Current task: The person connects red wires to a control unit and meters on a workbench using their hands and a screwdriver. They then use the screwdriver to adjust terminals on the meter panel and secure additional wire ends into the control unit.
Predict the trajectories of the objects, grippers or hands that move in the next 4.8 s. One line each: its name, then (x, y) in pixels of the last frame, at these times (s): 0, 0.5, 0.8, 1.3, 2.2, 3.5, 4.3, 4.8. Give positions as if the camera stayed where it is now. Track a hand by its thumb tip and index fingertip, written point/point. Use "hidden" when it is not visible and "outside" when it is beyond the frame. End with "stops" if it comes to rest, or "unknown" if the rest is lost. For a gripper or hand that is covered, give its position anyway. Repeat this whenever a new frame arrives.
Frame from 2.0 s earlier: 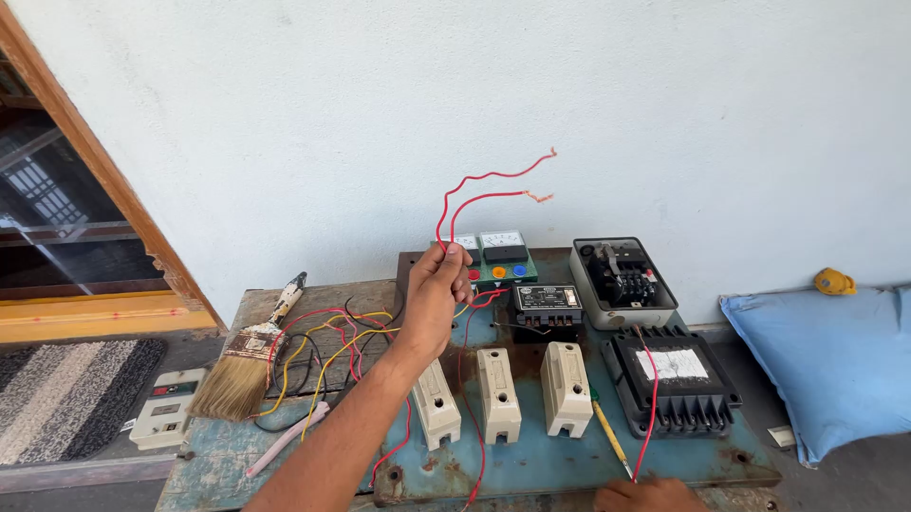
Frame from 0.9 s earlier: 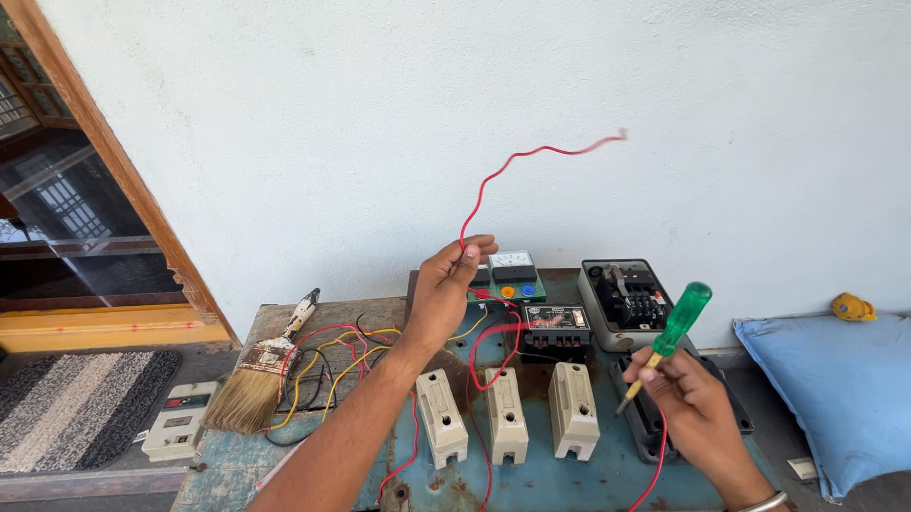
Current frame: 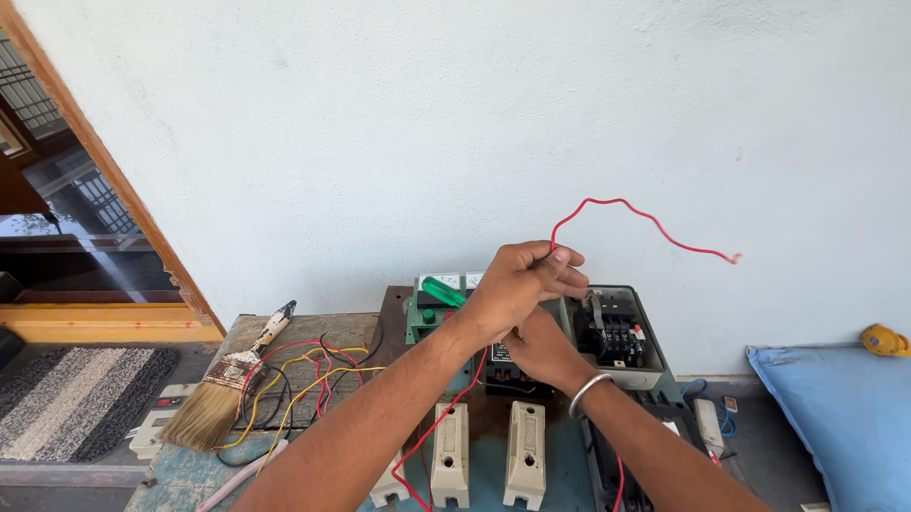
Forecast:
green-handled screwdriver with yellow shaft: (458, 300) (491, 315) (492, 313) (503, 327) (500, 309) (501, 314) (495, 292) (514, 314)
long red wire: (626, 203) (553, 262) (545, 276) (575, 260) (580, 307) (505, 289) (579, 294) (510, 297)
left hand: (563, 251)/(581, 263) (494, 341)/(481, 318) (508, 334)/(484, 329) (492, 328)/(481, 321) (488, 320)/(482, 304) (494, 320)/(493, 308) (488, 293)/(489, 281) (497, 317)/(497, 310)
right hand: (497, 328)/(494, 320) (503, 310)/(503, 310) (493, 310)/(492, 307) (498, 282)/(511, 293) (503, 313)/(507, 317) (499, 281)/(510, 278) (508, 327)/(518, 323) (515, 291)/(526, 299)

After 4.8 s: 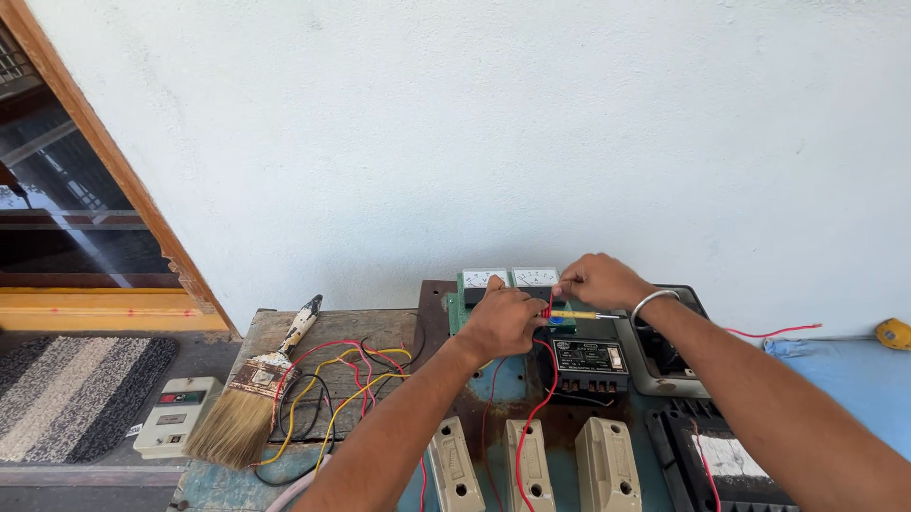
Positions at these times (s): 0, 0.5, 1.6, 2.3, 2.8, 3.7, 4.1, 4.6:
green-handled screwdriver with yellow shaft: (549, 313) (542, 292) (542, 287) (550, 318) (548, 305) (548, 291) (546, 303) (550, 302)
long red wire: (552, 299) (646, 329) (642, 292) (550, 303) stops
left hand: (540, 322)/(539, 314) (534, 303)/(536, 296) (545, 290)/(541, 284) (546, 323)/(531, 321) (549, 314)/(532, 299) (546, 295)/(542, 295) (543, 304)/(535, 297) (551, 312)/(525, 308)
right hand: (556, 291)/(566, 299) (549, 342)/(558, 331) (557, 326)/(568, 323) (546, 287)/(565, 283) (547, 293)/(566, 297) (565, 334)/(567, 329) (559, 309)/(566, 307) (554, 285)/(555, 291)

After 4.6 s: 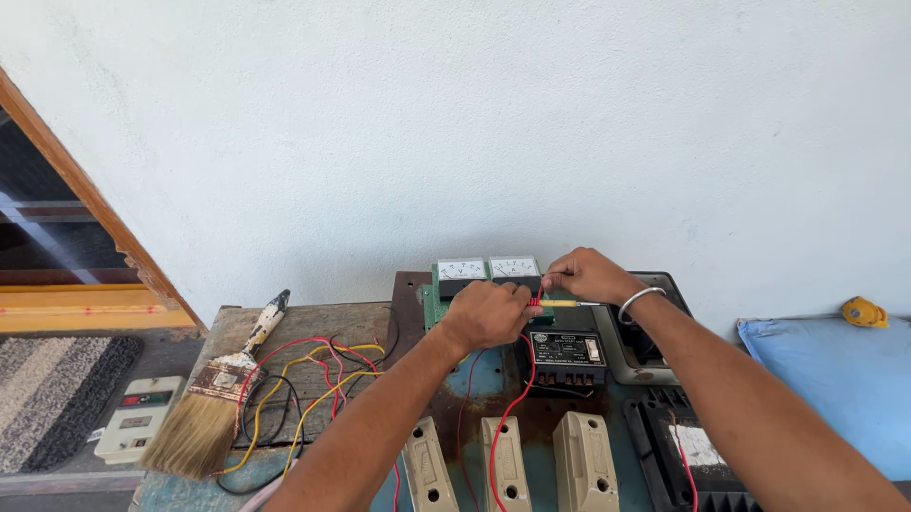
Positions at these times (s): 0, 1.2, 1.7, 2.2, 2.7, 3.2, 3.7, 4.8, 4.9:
green-handled screwdriver with yellow shaft: (538, 302) (540, 299) (529, 284) (539, 303) (535, 279) (543, 303) (534, 285) stops
long red wire: (538, 299) (536, 298) (524, 284) (535, 302) (532, 280) (542, 303) (534, 285) stops
left hand: (539, 311)/(513, 307) (538, 307)/(522, 307) (525, 290)/(513, 289) (531, 310)/(515, 306) (530, 286)/(515, 290) (536, 310)/(517, 308) (533, 288)/(514, 293) (529, 287)/(515, 292) (525, 289)/(510, 295)
right hand: (543, 283)/(543, 290) (551, 304)/(558, 313) (544, 305)/(553, 301) (538, 297)/(555, 310) (553, 323)/(561, 315) (562, 276)/(561, 287) (545, 309)/(561, 318) (548, 319)/(563, 318) (556, 323)/(564, 315)

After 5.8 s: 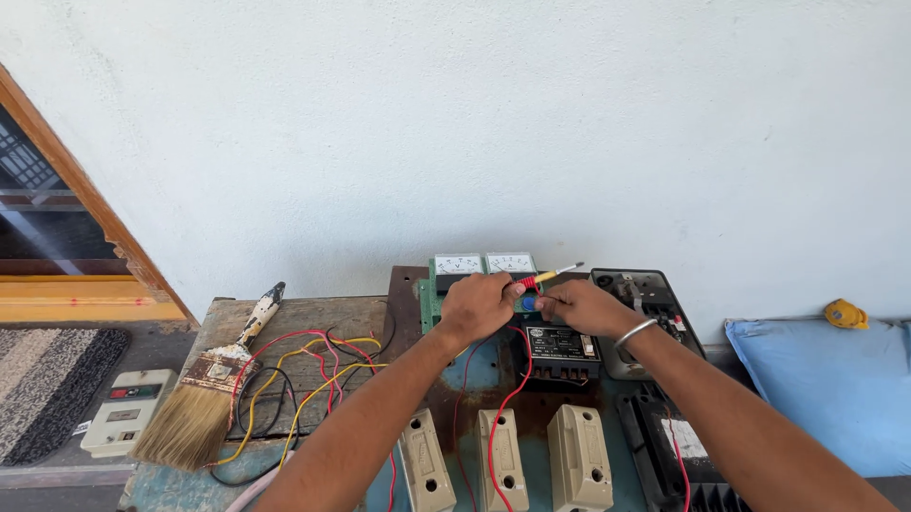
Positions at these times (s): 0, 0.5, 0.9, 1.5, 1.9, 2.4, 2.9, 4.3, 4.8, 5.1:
green-handled screwdriver with yellow shaft: (528, 283) (532, 298) (537, 289) (541, 305) (552, 303) (544, 271) (545, 269) (518, 310) (511, 290) (509, 293)
long red wire: (528, 283) (532, 298) (540, 290) (543, 305) (555, 303) (545, 271) (545, 269) (531, 310) (527, 290) (528, 293)
left hand: (521, 286)/(504, 298) (524, 307)/(506, 303) (534, 291)/(515, 295) (530, 310)/(513, 302) (546, 304)/(524, 304) (534, 275)/(522, 286) (536, 278)/(522, 283) (519, 324)/(523, 304) (488, 301)/(493, 285) (494, 302)/(503, 279)
right hand: (536, 305)/(545, 316) (558, 272)/(560, 278) (556, 297)/(562, 314) (554, 297)/(571, 297) (565, 291)/(577, 308) (560, 269)/(550, 280) (545, 272)/(552, 286) (573, 301)/(565, 302) (578, 314)/(582, 302) (523, 307)/(519, 282)

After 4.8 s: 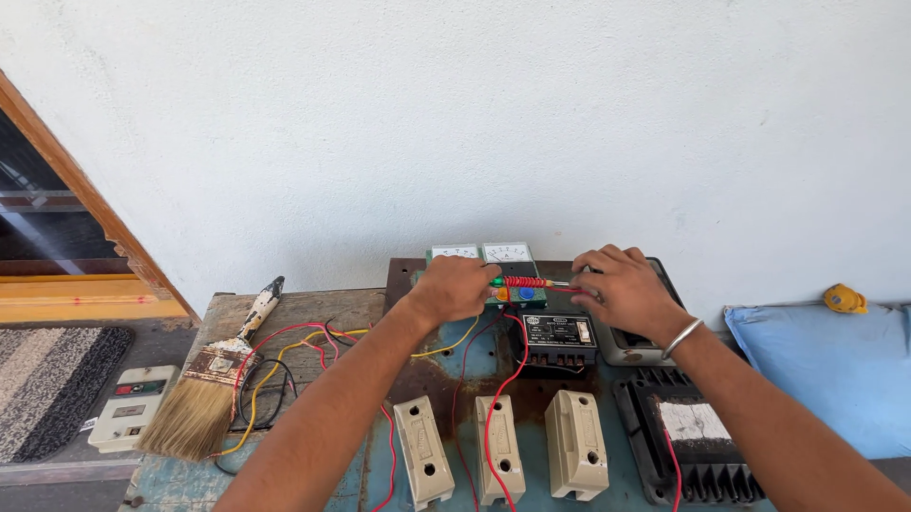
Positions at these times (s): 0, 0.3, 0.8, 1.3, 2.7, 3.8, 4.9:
green-handled screwdriver with yellow shaft: (510, 282) (507, 285) (492, 289) (489, 281) (485, 277) (371, 323) (359, 338)
long red wire: (525, 282) (526, 285) (523, 292) (524, 288) (520, 284) (576, 294) (542, 298)
left hand: (487, 293)/(491, 278) (492, 295)/(501, 271) (485, 299)/(481, 287) (458, 283)/(469, 268) (459, 286)/(463, 271) (366, 338)/(351, 332) (537, 308)/(535, 295)
right hand: (577, 304)/(580, 293) (521, 299)/(517, 274) (519, 293)/(521, 292) (519, 286)/(529, 305) (513, 295)/(516, 288) (591, 312)/(577, 291) (568, 312)/(557, 293)

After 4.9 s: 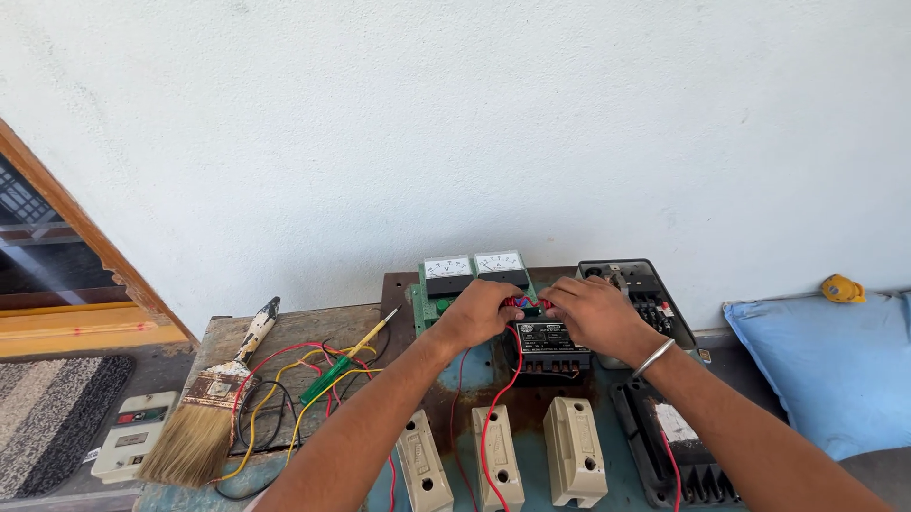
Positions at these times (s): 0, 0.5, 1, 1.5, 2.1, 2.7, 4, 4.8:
long red wire: (530, 303) (530, 293) (529, 297) (522, 302) (527, 305) (545, 322) (520, 375) (522, 386)
left hand: (524, 313)/(522, 300) (523, 310)/(517, 283) (525, 310)/(515, 299) (523, 311)/(512, 288) (515, 317)/(511, 315) (515, 322)/(512, 299) (508, 359)/(508, 352) (536, 374)/(529, 382)
right hand: (556, 315)/(544, 297) (546, 301)/(533, 286) (543, 303)/(534, 288) (534, 307)/(536, 297) (526, 309)/(530, 306) (575, 341)/(557, 296) (549, 373)/(536, 368) (590, 377)/(598, 372)

